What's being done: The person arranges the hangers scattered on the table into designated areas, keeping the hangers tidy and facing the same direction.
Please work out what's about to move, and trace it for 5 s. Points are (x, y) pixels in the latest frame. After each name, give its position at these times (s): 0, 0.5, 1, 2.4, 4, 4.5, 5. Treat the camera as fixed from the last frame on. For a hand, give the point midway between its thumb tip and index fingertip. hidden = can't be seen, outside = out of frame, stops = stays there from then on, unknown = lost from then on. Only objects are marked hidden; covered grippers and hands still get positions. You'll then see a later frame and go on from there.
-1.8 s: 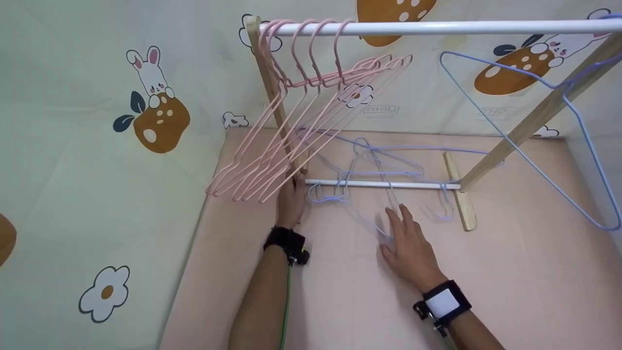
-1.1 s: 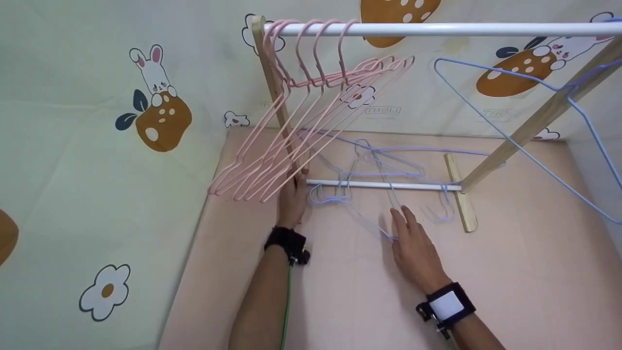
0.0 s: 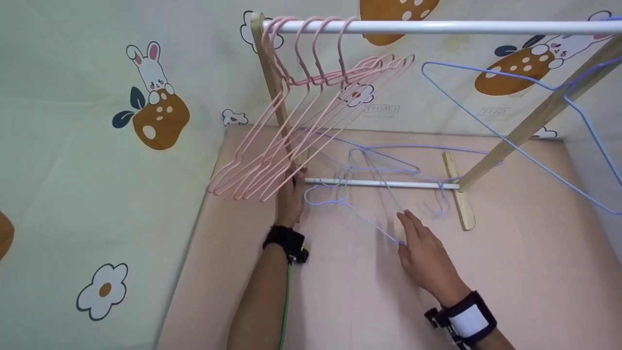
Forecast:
blue wire hanger: (374, 204) (376, 207) (387, 212) (470, 188) hidden hidden (552, 145)
right hand: (397, 231) (404, 234) (418, 237) (509, 238) unknown

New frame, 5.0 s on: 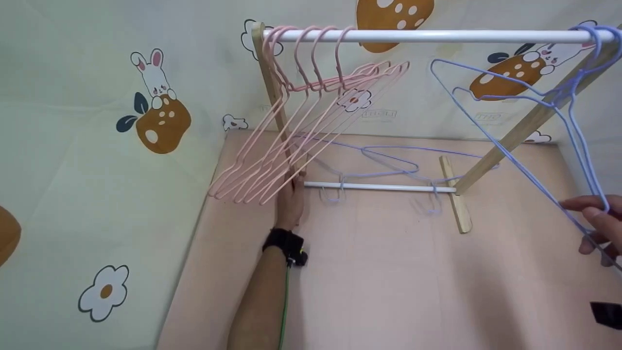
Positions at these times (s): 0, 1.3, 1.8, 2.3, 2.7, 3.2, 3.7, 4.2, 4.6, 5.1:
blue wire hanger: (543, 149) (532, 150) (530, 148) (528, 149) (540, 149) (543, 142) (536, 146) (531, 149) (518, 145) (507, 137)
right hand: (569, 208) (576, 211) (579, 210) (571, 208) (585, 209) (595, 208) (584, 211) (572, 210) (567, 205) (546, 202)

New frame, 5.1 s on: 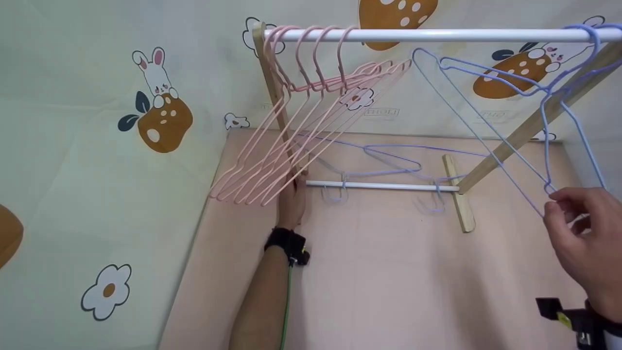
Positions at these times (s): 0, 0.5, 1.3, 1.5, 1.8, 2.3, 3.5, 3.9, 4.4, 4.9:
blue wire hanger: (431, 162) (431, 162) (431, 162) (431, 162) (431, 162) (431, 162) (420, 165) (415, 164) (407, 167) (402, 180)
right hand: (552, 201) (496, 199) (426, 192) (420, 192) (416, 195) (419, 194) (423, 193) (416, 192) (406, 189) (400, 187)

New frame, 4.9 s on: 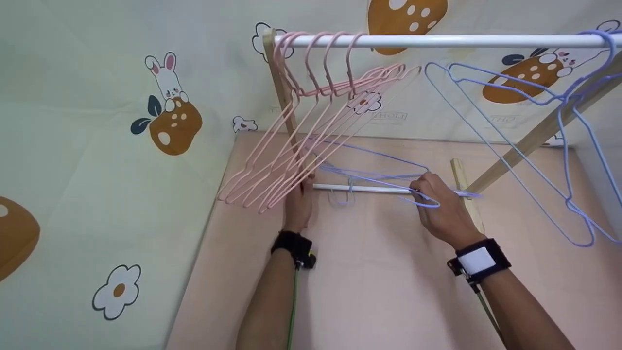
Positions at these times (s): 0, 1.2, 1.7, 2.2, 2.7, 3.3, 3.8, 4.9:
blue wire hanger: (411, 185) (458, 186) (504, 146) (518, 122) (512, 128) (511, 136) (511, 142) (506, 141)
right hand: (408, 192) (490, 174) (537, 130) (539, 99) (512, 99) (508, 95) (512, 103) (481, 130)

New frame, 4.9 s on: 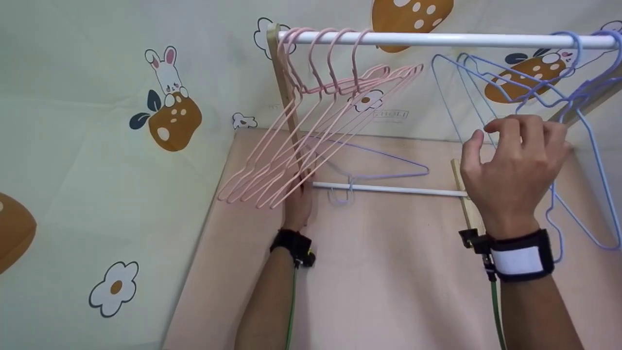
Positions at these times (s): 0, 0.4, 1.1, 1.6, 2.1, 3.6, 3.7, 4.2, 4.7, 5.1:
right hand: (485, 129) (463, 137) (417, 159) (406, 169) (397, 173) (389, 171) (389, 171) (393, 167) (400, 170) (404, 168)

